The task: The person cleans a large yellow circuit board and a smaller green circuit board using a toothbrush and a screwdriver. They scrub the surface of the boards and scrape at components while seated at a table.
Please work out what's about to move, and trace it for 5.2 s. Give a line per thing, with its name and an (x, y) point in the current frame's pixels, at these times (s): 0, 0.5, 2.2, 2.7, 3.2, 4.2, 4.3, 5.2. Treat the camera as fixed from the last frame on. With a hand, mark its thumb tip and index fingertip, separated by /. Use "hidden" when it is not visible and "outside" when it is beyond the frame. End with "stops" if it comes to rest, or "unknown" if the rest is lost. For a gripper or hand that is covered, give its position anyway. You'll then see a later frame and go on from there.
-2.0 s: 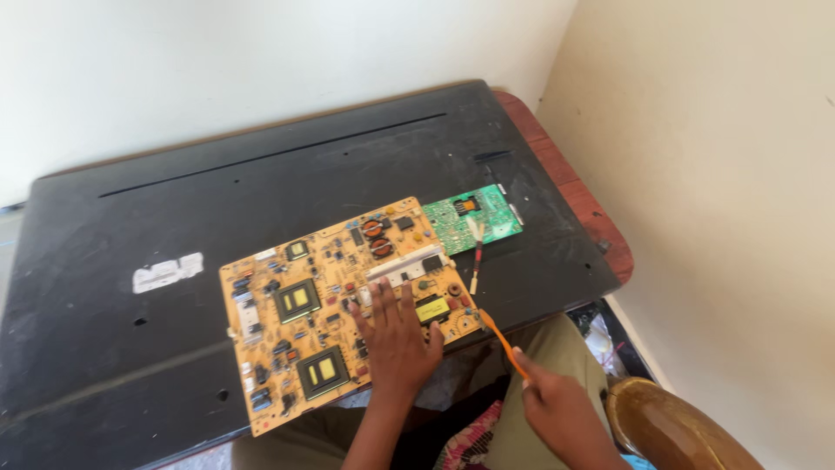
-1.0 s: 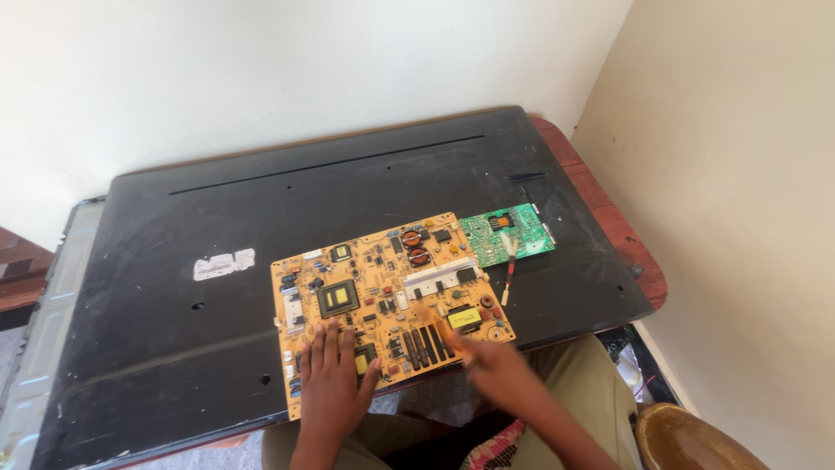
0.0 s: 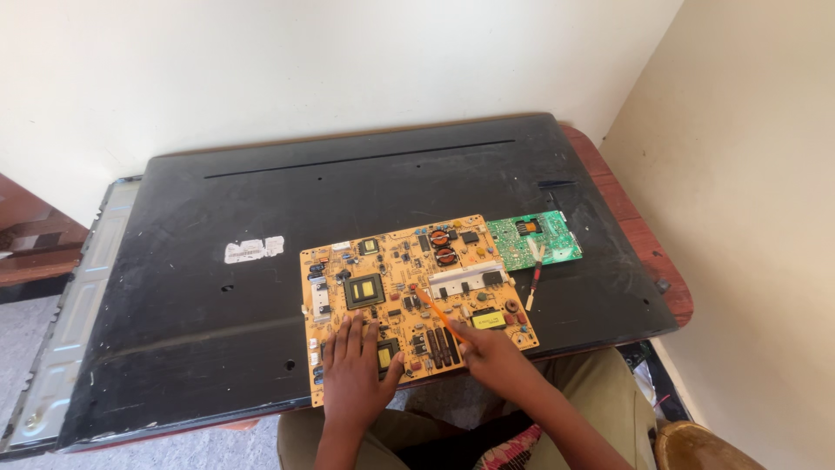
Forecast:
large yellow circuit board: (415, 307) (414, 305) (406, 305) (412, 294) (403, 300) (411, 290) stops
orange toothbrush: (444, 319) (520, 295) hidden hidden (576, 378) (438, 368) (440, 379) (450, 368)
left hand: (399, 354)/(374, 322) (405, 356)/(372, 322) (404, 218)/(390, 213) (399, 206)/(388, 212) (398, 207)/(389, 213) (382, 391)/(345, 338) (389, 402)/(346, 338) (389, 412)/(344, 339)
right hand: (467, 346)/(452, 317) (527, 323)/(527, 307) unknown

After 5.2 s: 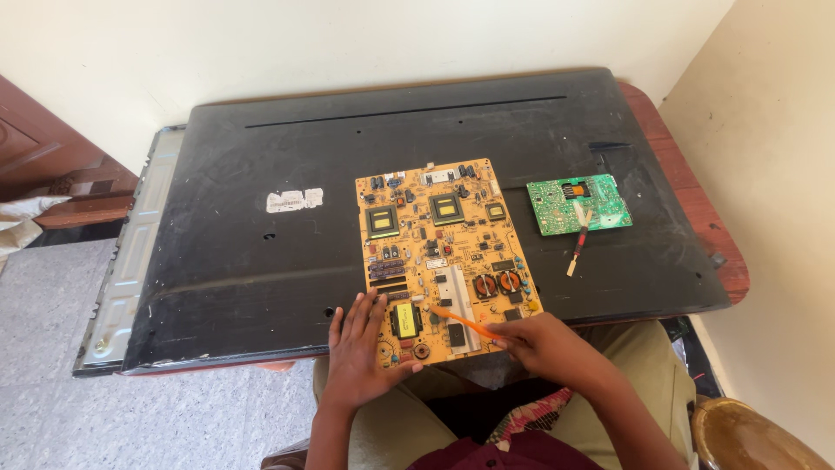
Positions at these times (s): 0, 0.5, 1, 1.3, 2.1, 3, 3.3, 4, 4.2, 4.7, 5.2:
orange toothbrush: (481, 330) (525, 303) (488, 320) (453, 313) (553, 271) stops
left hand: (420, 367)/(379, 296) (467, 454)/(432, 382) outside/(498, 428) outside/(494, 437) (465, 356)/(455, 342) (462, 352)/(457, 329) (463, 353)/(457, 331) (461, 349)/(455, 326) (454, 343)/(450, 321) (447, 334)/(438, 310) (452, 327)/(443, 303)
right hand: (516, 339)/(490, 321) (555, 330)/(547, 303) (497, 342)/(500, 322) (455, 354)/(464, 311) (562, 309)/(564, 278) (573, 245)/(604, 237) (573, 240)/(599, 233) (537, 266)/(554, 257) (559, 291)/(575, 277) (809, 392)/(822, 386) outside

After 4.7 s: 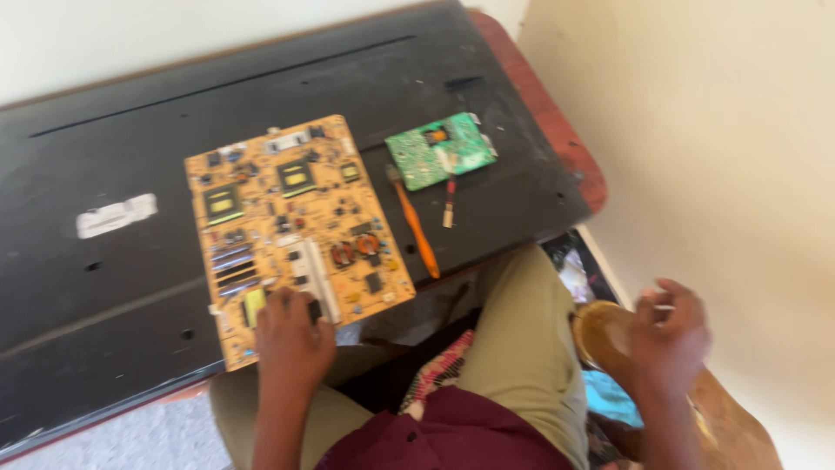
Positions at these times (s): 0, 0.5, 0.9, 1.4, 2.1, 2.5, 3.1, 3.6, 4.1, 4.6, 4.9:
large yellow circuit board: (292, 231) (312, 232) (287, 242) (303, 238) (298, 243) (304, 238) (306, 235) (297, 232) stops
red and black screwdriver: (450, 189) (450, 189) (450, 189) (450, 189) (450, 189) (462, 192) (448, 223) (395, 268) (336, 318) (325, 321) (324, 315)
left hand: (321, 323)/(308, 301) (330, 313)/(317, 290) (345, 325)/(325, 299) (300, 329)/(242, 311) (279, 362)/(224, 345) (291, 364)/(242, 340) (317, 345)/(259, 309) (282, 348)/(231, 324) (301, 354)/(237, 295) (300, 352)/(237, 296) (307, 353)/(251, 292)
right hand: (649, 294)/(659, 285) (721, 392)/(690, 391) (691, 362)/(683, 375) (742, 350)/(751, 344) (407, 257)/(426, 239) (459, 196)/(488, 184) (449, 225)/(459, 218) (426, 261)/(429, 246) (341, 325)/(332, 317) stops

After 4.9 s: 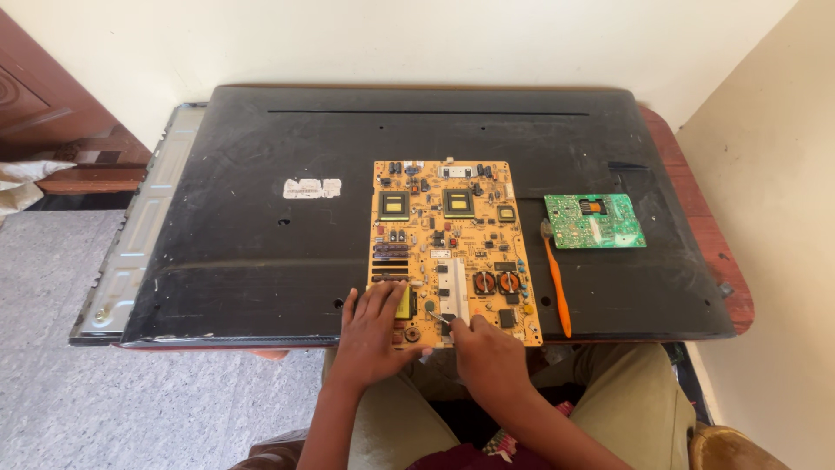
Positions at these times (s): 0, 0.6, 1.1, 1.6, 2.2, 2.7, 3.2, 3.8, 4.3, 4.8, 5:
red and black screwdriver: (453, 324) (463, 319) (460, 319) (461, 319) (454, 329) (456, 321) (459, 316) (458, 317) (458, 317) (450, 302) (452, 298)
right hand: (461, 340)/(461, 329) (458, 323)/(469, 336) (465, 326)/(458, 328) (479, 338)/(464, 318) (475, 350)/(464, 316) (478, 337)/(466, 317) (460, 321)/(477, 322) (461, 327)/(470, 318) (462, 320)/(477, 323) (458, 301)/(476, 298) (461, 296)/(461, 288)

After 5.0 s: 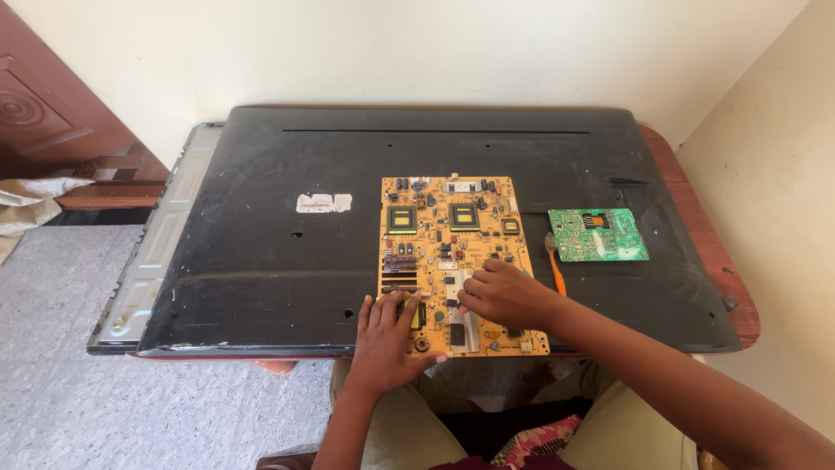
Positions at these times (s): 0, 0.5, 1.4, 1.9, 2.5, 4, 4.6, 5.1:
red and black screwdriver: (461, 308) (469, 315) (460, 324) (456, 325) (458, 323) (450, 327) (453, 326) (453, 318)
right hand: (469, 306)/(469, 298) (483, 322)/(484, 313) (461, 332)/(468, 327) (455, 331)/(469, 327) (451, 329)/(476, 338) (466, 352)/(466, 339) (480, 347)/(468, 325) (473, 330)/(457, 310)

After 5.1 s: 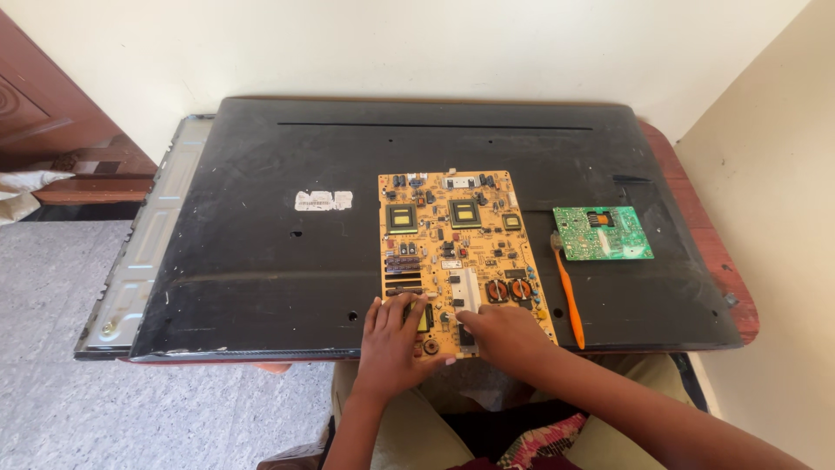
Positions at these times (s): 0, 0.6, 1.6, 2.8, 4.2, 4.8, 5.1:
orange toothbrush: (568, 289) (568, 289) (568, 289) (563, 270) (493, 266) (523, 283) (511, 295)
red and black screwdriver: (458, 322) hidden (617, 300) (628, 306) stops
left hand: (453, 362)/(422, 296) (450, 356)/(433, 308) (449, 346)/(443, 312) (382, 302)/(382, 284) (436, 326)/(421, 295) stops
right hand: (478, 335)/(461, 314) (452, 313)/(454, 302) (616, 314)/(618, 292) (582, 293)/(579, 293) (508, 289)/(508, 281) (535, 303)/(530, 295) (535, 312)/(532, 304)

